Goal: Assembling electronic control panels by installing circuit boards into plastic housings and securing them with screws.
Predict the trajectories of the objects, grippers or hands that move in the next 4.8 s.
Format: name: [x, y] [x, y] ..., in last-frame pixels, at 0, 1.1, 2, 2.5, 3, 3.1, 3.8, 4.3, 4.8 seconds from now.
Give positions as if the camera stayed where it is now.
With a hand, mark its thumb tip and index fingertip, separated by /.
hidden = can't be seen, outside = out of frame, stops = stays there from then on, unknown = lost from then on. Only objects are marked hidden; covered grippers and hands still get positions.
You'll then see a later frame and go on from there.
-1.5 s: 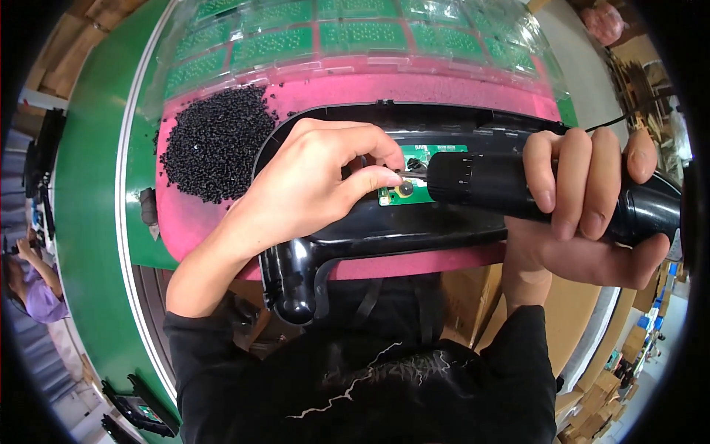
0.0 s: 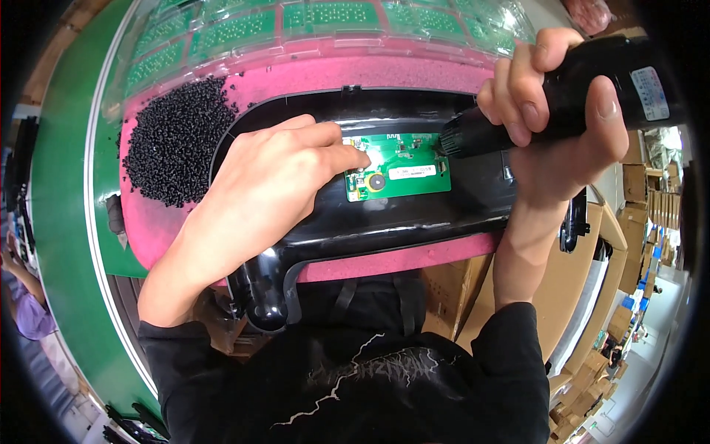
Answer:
black electric screwdriver: [566, 98] [529, 181] [516, 169] [486, 123] [459, 110] [462, 92] [525, 190] [516, 195] [501, 214]
left hand: [315, 167]/[351, 155] [370, 192]/[376, 157] [340, 135]/[342, 121] [341, 144]/[339, 134] [344, 146]/[340, 137] [344, 147]/[340, 138] [373, 180]/[358, 151] [366, 175]/[353, 148] [342, 136]/[358, 119]
right hand: [619, 95]/[539, 54] [659, 257]/[630, 152] [635, 241]/[573, 120] [582, 134]/[433, 43] [529, 149]/[391, 47] [522, 122]/[386, 43] [651, 332]/[655, 190] [650, 333]/[626, 149] [608, 353]/[528, 154]

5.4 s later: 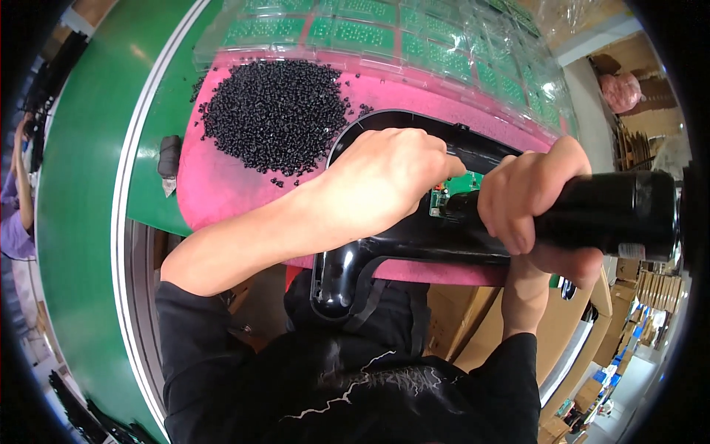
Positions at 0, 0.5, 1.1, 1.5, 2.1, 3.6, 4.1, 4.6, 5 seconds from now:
black electric screwdriver: [566, 211] [571, 219] [570, 221] [590, 209] [583, 206] [553, 129] stops
black plastic housing: [449, 224] [449, 224] [449, 224] [449, 224] [449, 224] [452, 229] [88, 172] [64, 152] hidden
green circuit board: [459, 189] [459, 189] [459, 189] [459, 189] [459, 189] [455, 219] [71, 165] [59, 166] hidden
left hand: [429, 185]/[457, 169] [449, 189]/[480, 169] [452, 189]/[481, 170] [425, 205]/[466, 159] [412, 204]/[453, 166] [415, 171]/[404, 150] [82, 255]/[78, 229] [52, 173]/[59, 163] [72, 108]/[79, 96]
right hand: [600, 316]/[545, 195] [644, 300]/[633, 211] [647, 301]/[645, 223] [652, 245]/[618, 174] [640, 249]/[609, 177] unknown

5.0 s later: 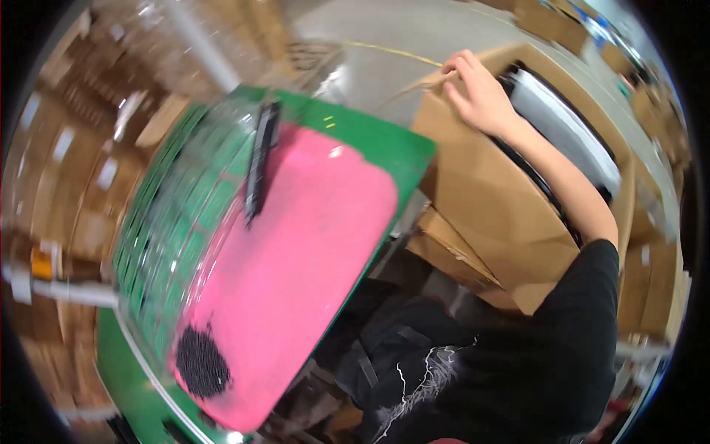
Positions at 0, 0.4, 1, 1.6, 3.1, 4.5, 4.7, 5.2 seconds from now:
black plastic housing: hidden [502, 149] [538, 74] [286, 306] [282, 333] stops
green circuit board: hidden hidden hidden hidden [201, 336] [254, 319] [257, 317] [244, 332]
left hand: outside/[164, 443] [148, 395]/[139, 390] [177, 387]/[172, 382] [248, 341]/[221, 315] [229, 344]/[183, 328] [275, 355]/[243, 321] [274, 355]/[242, 320] [271, 355]/[229, 325]
right hand: [456, 94]/[458, 74] [506, 184]/[522, 172] [576, 14]/[566, 19] [388, 277]/[390, 273] [198, 286]/[187, 280] [310, 290]/[270, 271] unknown

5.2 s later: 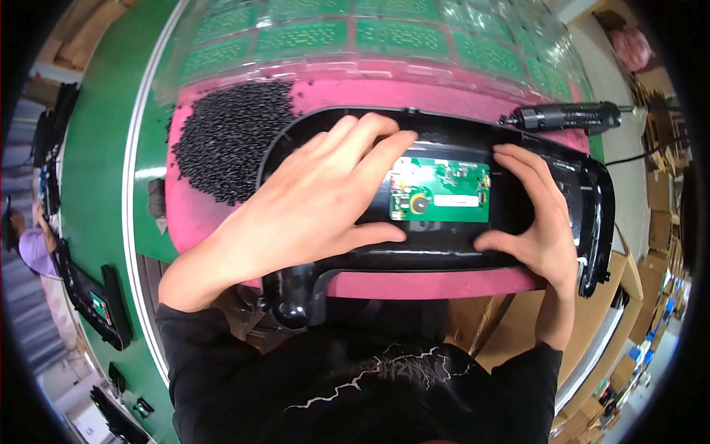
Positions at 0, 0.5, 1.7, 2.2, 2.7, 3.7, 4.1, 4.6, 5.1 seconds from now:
black electric screwdriver: [564, 117] [577, 117] [557, 242] [554, 236] [601, 205] [583, 161] [557, 239] [543, 223] [541, 201]
left hand: [388, 215]/[413, 135] [285, 114]/[285, 95] [399, 208]/[394, 180] [403, 201]/[404, 174] [402, 192]/[388, 167] [382, 201]/[380, 188] [395, 195]/[405, 179] [394, 195]/[400, 172] [392, 181]/[400, 156]
right hand: [483, 238]/[503, 157] [611, 100]/[622, 91] [653, 360]/[672, 266] [650, 338]/[660, 276] unknown

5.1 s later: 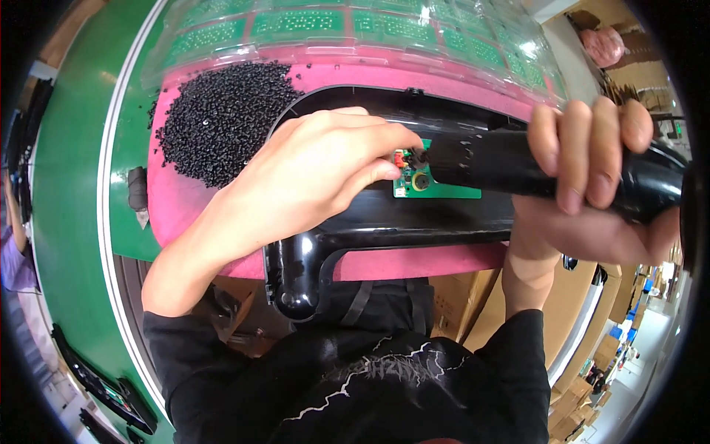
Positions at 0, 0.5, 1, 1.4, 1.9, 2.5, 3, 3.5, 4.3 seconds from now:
black electric screwdriver: [549, 166] [545, 173] [548, 127] [550, 104] [554, 177] [545, 191] [547, 193] [548, 185] [542, 202]
left hand: [389, 163]/[396, 137] [392, 158]/[397, 137] [381, 147]/[396, 128] [381, 147]/[402, 123] [403, 170]/[430, 139] [390, 123]/[378, 119] [394, 153]/[383, 141] [394, 172]/[392, 153] [401, 191]/[402, 167]
right hand: [677, 251]/[638, 141] [662, 249]/[602, 128] [652, 196]/[548, 84] [640, 157]/[507, 64] [677, 249]/[655, 167] [638, 324]/[612, 177] [624, 337]/[575, 176] [595, 356]/[527, 171] [651, 295]/[637, 188]

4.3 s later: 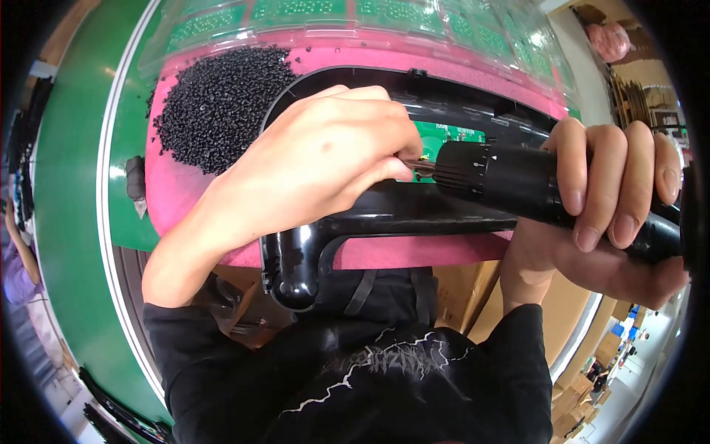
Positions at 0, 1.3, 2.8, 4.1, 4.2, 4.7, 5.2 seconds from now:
black electric screwdriver: [549, 189] [583, 167] [539, 86] stops
black plastic housing: [427, 191] [427, 191] outside [43, 197] stops
black plastic housing: hidden hidden [554, 304] [630, 228] [591, 210] [433, 202] [427, 197]
left hand: [400, 176]/[401, 151] [365, 171]/[394, 132] [114, 88]/[107, 74] [45, 130]/[56, 92] [170, 96]/[196, 78] [378, 148]/[379, 112] [359, 139]/[374, 108]
right hand: [662, 291]/[649, 175] [655, 236]/[607, 141] [562, 256]/[575, 257] [638, 270]/[636, 266] [629, 259]/[623, 256] [512, 270]/[505, 267] outside

